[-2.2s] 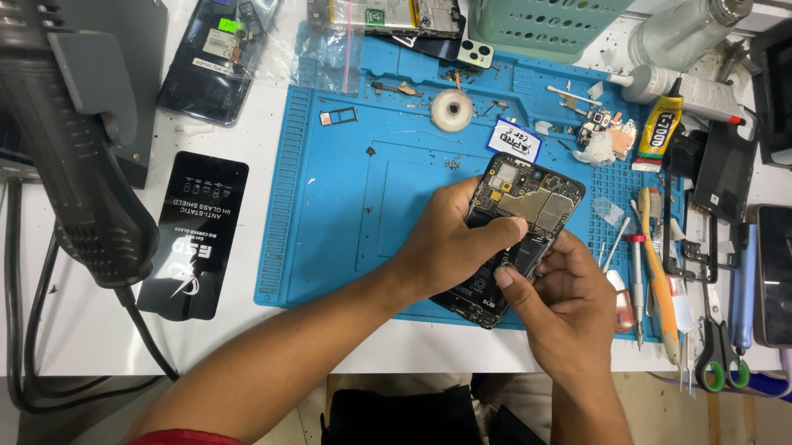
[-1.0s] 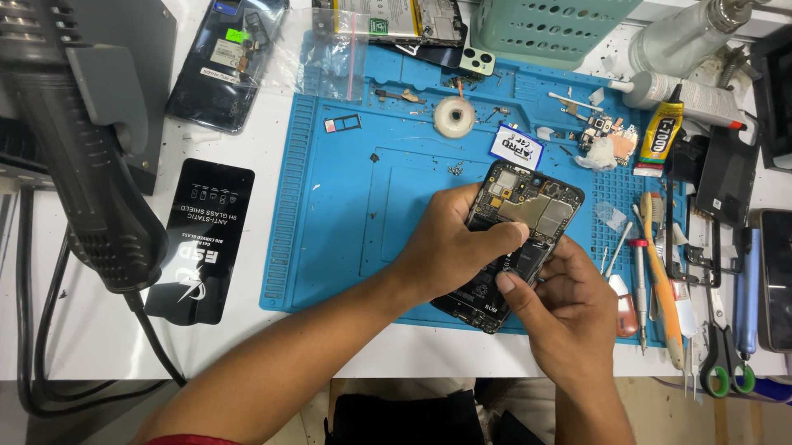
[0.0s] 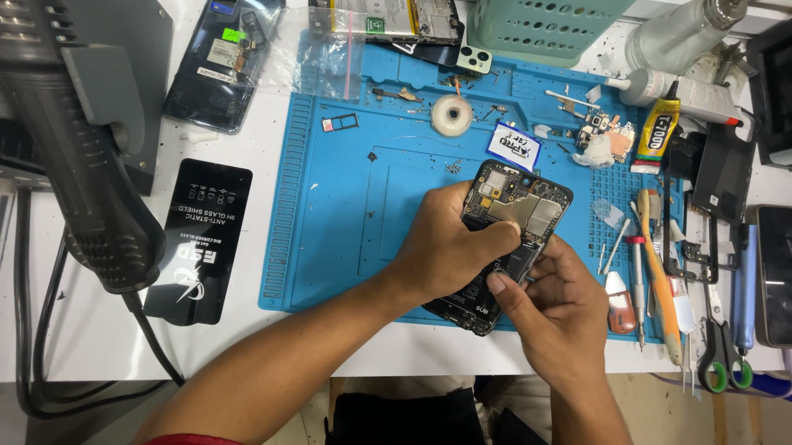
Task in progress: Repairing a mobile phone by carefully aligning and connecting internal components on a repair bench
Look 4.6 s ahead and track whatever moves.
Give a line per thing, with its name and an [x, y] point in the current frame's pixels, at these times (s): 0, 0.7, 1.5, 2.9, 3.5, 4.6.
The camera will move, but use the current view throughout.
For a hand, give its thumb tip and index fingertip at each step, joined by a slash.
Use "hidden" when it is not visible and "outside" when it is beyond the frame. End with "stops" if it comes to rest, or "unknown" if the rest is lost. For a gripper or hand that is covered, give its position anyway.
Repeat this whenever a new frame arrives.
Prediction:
opened smartphone with exposed circuit board: [499, 247] [501, 248] [515, 250] stops
left hand: [509, 229]/[502, 231] [513, 228]/[513, 225] [521, 237]/[533, 222] [506, 223]/[522, 231] [511, 223]/[523, 231] [519, 224]/[528, 228]
right hand: [496, 277]/[514, 231] [502, 277]/[515, 233] [524, 274]/[529, 221] [515, 279]/[521, 229] [516, 279]/[521, 230] [517, 281]/[528, 233]

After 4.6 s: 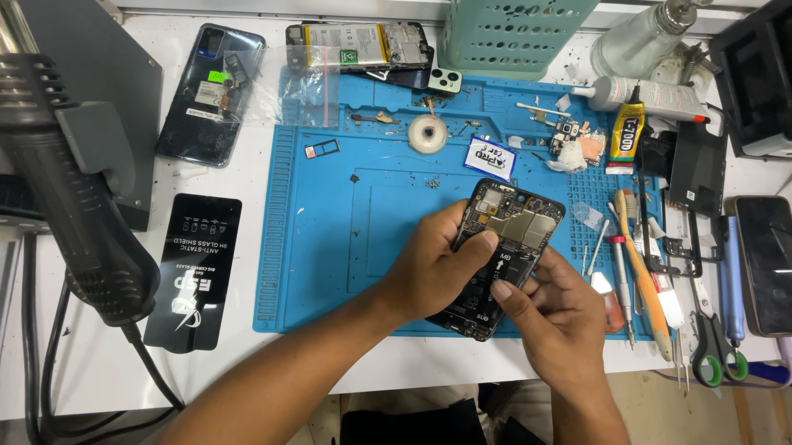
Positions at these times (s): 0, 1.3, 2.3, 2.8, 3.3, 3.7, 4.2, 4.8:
left hand: [492, 233]/[503, 236] [490, 239]/[511, 224] [494, 256]/[509, 234] [509, 253]/[518, 216] [507, 252]/[514, 214] [507, 255]/[515, 214] [504, 254]/[510, 213] [507, 267]/[511, 212]
right hand: [498, 287]/[506, 240] [499, 289]/[499, 235] [505, 292]/[510, 233] [552, 273]/[603, 230] [552, 263]/[568, 195] [558, 256]/[559, 190] [565, 251]/[553, 181] [558, 245]/[552, 184]

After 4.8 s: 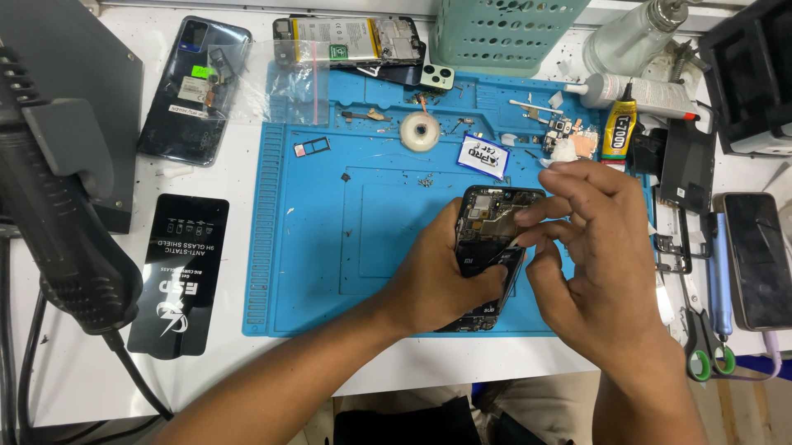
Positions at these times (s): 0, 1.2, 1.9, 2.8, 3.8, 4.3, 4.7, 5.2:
opened smartphone with exposed circuit board: [490, 260] [490, 259] [490, 259] [490, 257] [468, 264] [454, 273] [454, 270] [466, 267]
left hand: [501, 267]/[505, 212] [500, 280]/[511, 218] [502, 255]/[508, 211] [519, 279]/[509, 217] [490, 264]/[497, 218] [479, 279]/[481, 243] [482, 245]/[485, 221] [471, 303]/[497, 222]
right hand: [552, 246]/[547, 184] [550, 270]/[604, 221] [533, 281]/[599, 230] [546, 269]/[591, 233] [515, 290]/[515, 245] [523, 277]/[512, 240] [517, 263]/[516, 224] [529, 278]/[537, 246]

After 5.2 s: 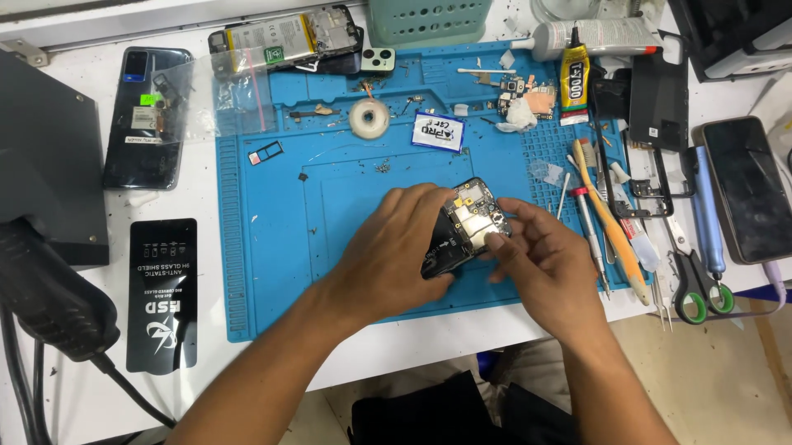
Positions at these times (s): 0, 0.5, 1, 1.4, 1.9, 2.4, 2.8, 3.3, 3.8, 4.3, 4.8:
left hand: [442, 278]/[453, 194] [442, 279]/[458, 215] [453, 279]/[456, 235] [445, 281]/[444, 240] [447, 284]/[437, 244] [435, 258]/[434, 242] [435, 266]/[429, 239] [440, 270]/[431, 242] [438, 266]/[440, 244] [458, 230]/[436, 262] [427, 236]/[434, 239]
right hand: [497, 244]/[502, 210] [485, 266]/[508, 215] [493, 264]/[508, 232] [493, 267]/[503, 234] [494, 266]/[507, 233] [491, 265]/[505, 231] [481, 272]/[487, 234] [476, 270]/[470, 244] [485, 283]/[473, 262] [494, 263]/[489, 240] [520, 257]/[524, 235]

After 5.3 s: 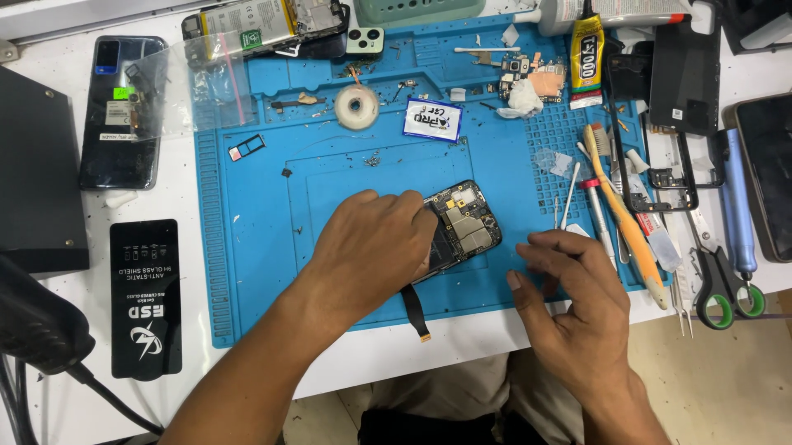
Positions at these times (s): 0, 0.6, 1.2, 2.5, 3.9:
left hand: [412, 227]/[409, 243] [412, 233]/[405, 238] [427, 245]/[430, 242] [429, 246]/[421, 250] [445, 240]/[444, 218]

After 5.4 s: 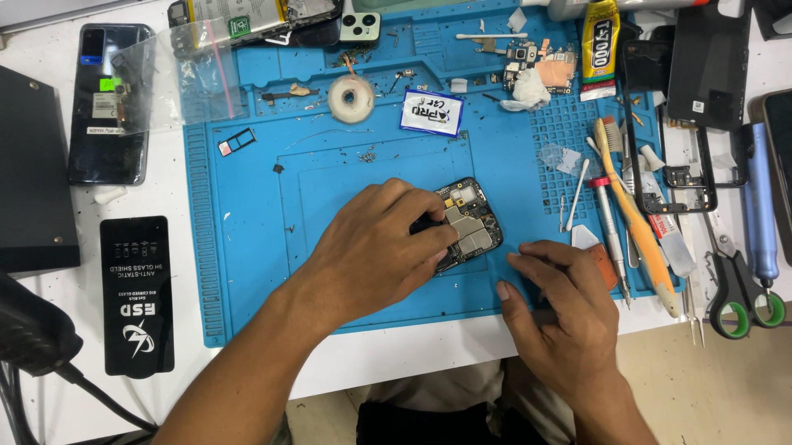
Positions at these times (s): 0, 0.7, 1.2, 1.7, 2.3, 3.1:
left hand: [440, 244]/[450, 235] [439, 246]/[445, 237] [439, 249]/[449, 234] [439, 249]/[449, 231] [458, 277]/[441, 249] [399, 215]/[408, 267]
right hand: [504, 285]/[515, 256] [503, 286]/[514, 257] [503, 285]/[514, 258] [504, 285]/[514, 258] [505, 286]/[514, 257] [563, 324]/[568, 318]

